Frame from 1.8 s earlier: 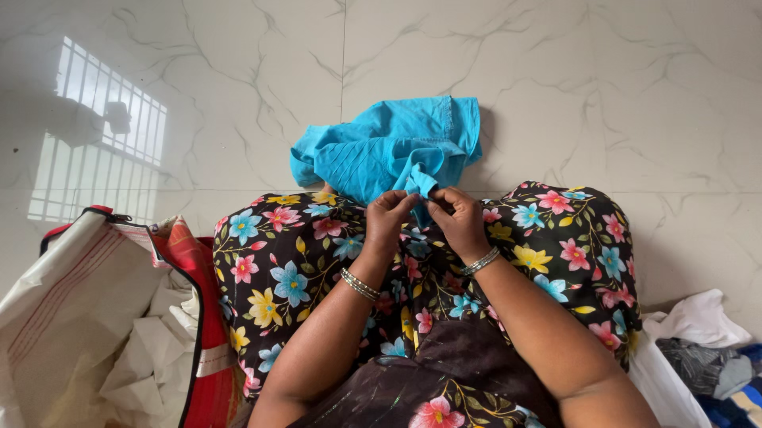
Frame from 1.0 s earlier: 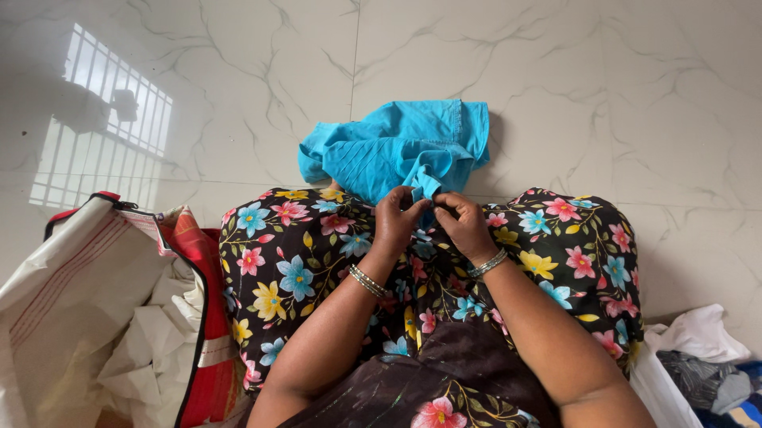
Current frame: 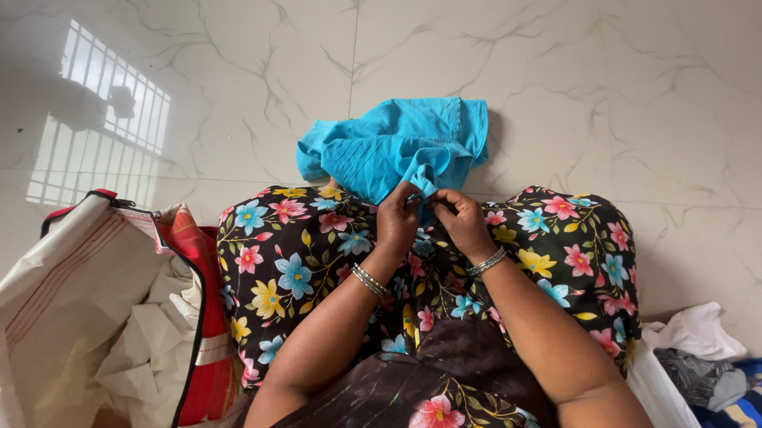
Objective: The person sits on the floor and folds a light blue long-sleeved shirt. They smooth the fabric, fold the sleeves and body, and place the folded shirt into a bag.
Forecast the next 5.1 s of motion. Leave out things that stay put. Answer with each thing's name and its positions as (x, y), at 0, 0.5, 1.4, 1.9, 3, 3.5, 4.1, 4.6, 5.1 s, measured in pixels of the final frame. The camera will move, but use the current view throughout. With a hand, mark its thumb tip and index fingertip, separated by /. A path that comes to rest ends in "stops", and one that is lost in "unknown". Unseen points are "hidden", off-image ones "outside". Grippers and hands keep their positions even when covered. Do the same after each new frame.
left hand: (417, 200)/(418, 195) (425, 205)/(428, 198) (427, 202)/(418, 197) (425, 205)/(422, 199) (423, 198)/(419, 196) (428, 202)/(423, 197) (418, 198)/(415, 195) (427, 218)/(423, 201) (423, 205)/(416, 197)
right hand: (434, 204)/(428, 201) (453, 198)/(445, 175) (434, 208)/(424, 193) (433, 206)/(432, 196) (436, 202)/(440, 182) (437, 192)/(437, 190) (438, 197)/(430, 186) (460, 199)/(451, 200) (426, 212)/(422, 198)

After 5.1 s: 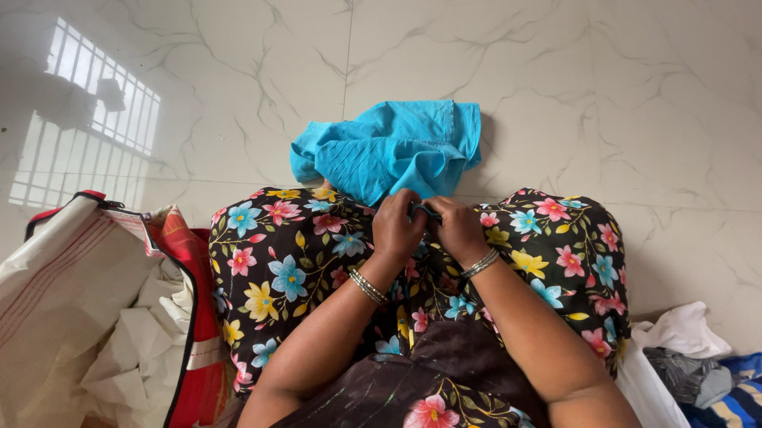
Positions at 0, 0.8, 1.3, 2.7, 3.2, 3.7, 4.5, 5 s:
light blue long-sleeved shirt: (388, 150) (403, 155) (414, 161) (427, 163) (429, 150) (417, 156) (422, 162) (423, 166)
left hand: (422, 207)/(415, 199) (430, 201)/(425, 200) (430, 215)/(424, 211) (434, 243)/(430, 228) (450, 236)/(453, 202) (451, 231)/(457, 216) (428, 226)/(440, 212) (432, 218)/(438, 210)
right hand: (425, 214)/(421, 200) (466, 203)/(473, 177) (701, 180)/(691, 182) (733, 197)/(751, 202) (513, 226)/(518, 231) (487, 229)/(501, 177) unknown

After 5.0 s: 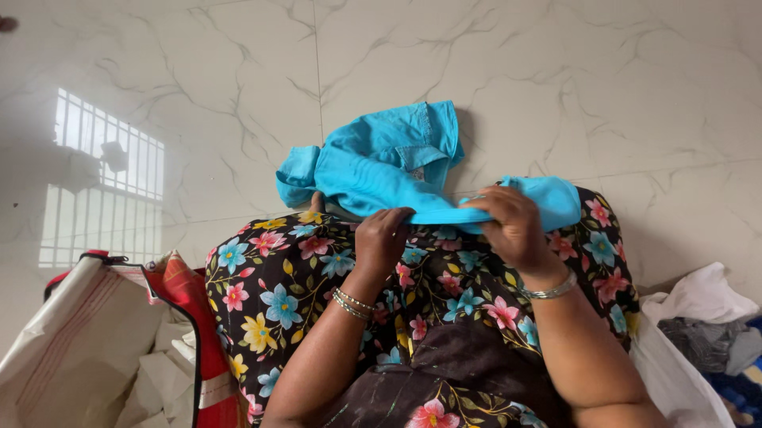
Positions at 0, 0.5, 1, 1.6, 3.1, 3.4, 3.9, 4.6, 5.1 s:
light blue long-sleeved shirt: (387, 172) (413, 178) (430, 182) (477, 208) (399, 158) (389, 156) (391, 154) stops
left hand: (408, 221)/(411, 213) (390, 212)/(383, 208) (303, 164)/(301, 156) (301, 167)/(295, 157) (378, 208)/(367, 189) (398, 217)/(395, 197) (334, 197)/(335, 181) (360, 204)/(349, 159) (371, 202)/(359, 169)
right hand: (479, 217)/(470, 207) (700, 199)/(688, 200) (681, 185)/(663, 191) outside/(747, 213) (399, 222)/(400, 206) (407, 211)/(407, 200) (465, 169)/(460, 159) (447, 194)/(428, 163) (460, 183)/(442, 155)

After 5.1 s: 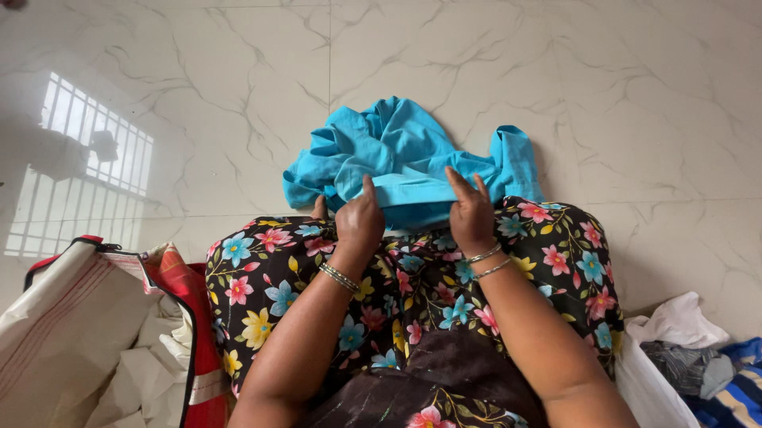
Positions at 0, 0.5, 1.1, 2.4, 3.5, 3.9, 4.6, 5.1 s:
light blue long-sleeved shirt: (402, 163) (402, 159) (402, 158) (401, 162) (405, 163) (384, 169) (399, 164) (402, 166)
left hand: (373, 209)/(365, 175) (413, 226)/(401, 187) (392, 217)/(381, 179) (407, 223)/(398, 184) (385, 219)/(376, 181) (359, 218)/(353, 182) (375, 209)/(370, 182) (392, 220)/(382, 189)
right hand: (461, 197)/(447, 169) (433, 215)/(412, 192) (423, 217)/(415, 184) (440, 220)/(418, 188) (453, 209)/(442, 171) (439, 209)/(422, 175) (456, 204)/(447, 165) (465, 208)/(441, 173)

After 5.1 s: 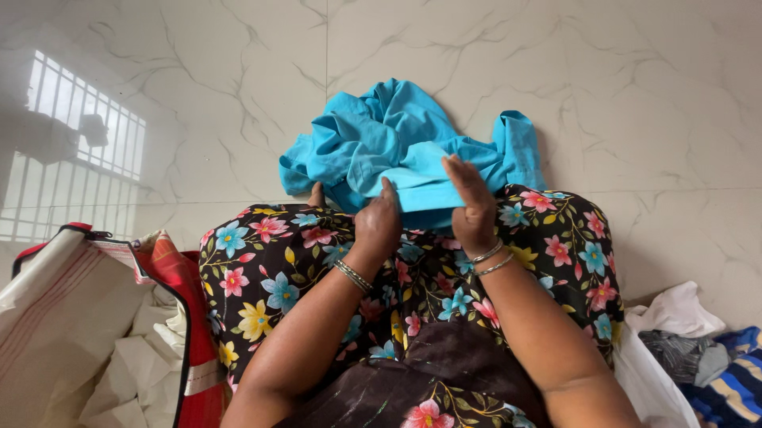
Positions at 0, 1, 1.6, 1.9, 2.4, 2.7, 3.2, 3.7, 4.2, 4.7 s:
light blue long-sleeved shirt: (402, 152) (390, 154) (397, 147) (393, 151) (395, 154) (396, 155) (392, 158) (375, 158) (377, 157) (332, 158)
left hand: (391, 208)/(381, 177) (380, 213)/(365, 166) (395, 205)/(384, 165) (381, 208)/(381, 171) (375, 208)/(377, 172) (363, 209)/(382, 183) (343, 215)/(361, 198) (396, 211)/(397, 202) (392, 202)/(395, 196) (181, 177)/(183, 172)
right hand: (468, 198)/(444, 161) (430, 206)/(418, 169) (447, 197)/(425, 166) (437, 203)/(415, 171) (409, 215)/(393, 185) (418, 195)/(415, 171) (452, 169)/(452, 165) (409, 200)/(410, 194) (408, 205)/(410, 197) (460, 178)/(457, 171)

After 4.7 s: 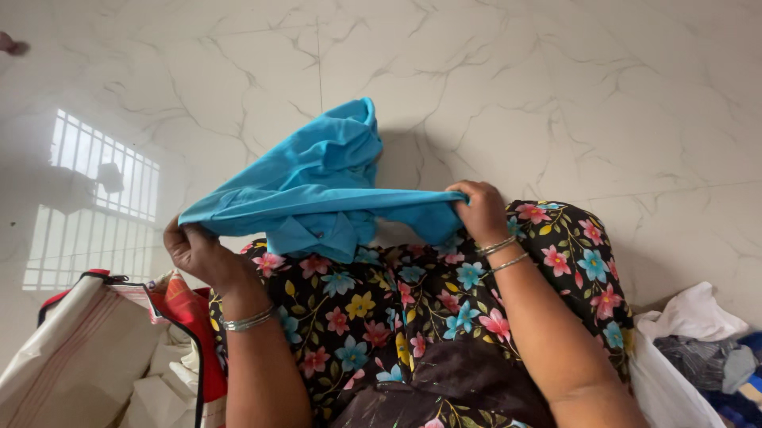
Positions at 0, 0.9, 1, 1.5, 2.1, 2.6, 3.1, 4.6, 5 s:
light blue long-sleeved shirt: (327, 190) (384, 187) (352, 207) (338, 225) (338, 223) (361, 241) (377, 166) (349, 160) (371, 149)
left hand: (188, 219)/(190, 215) (361, 207)/(352, 200) (369, 211)/(361, 203) (354, 214)/(347, 205) (363, 233)/(355, 221) (368, 257)/(361, 243) (308, 219)/(300, 203) (245, 279)/(254, 281) (390, 232)/(350, 199)
right hand: (452, 198)/(450, 192) (462, 193)/(440, 175) (372, 270)/(344, 243) (560, 240)/(580, 211) (556, 188)/(579, 198) (370, 191)/(381, 186) (431, 98)/(416, 93) (459, 152)/(458, 149) (503, 120)/(498, 121)

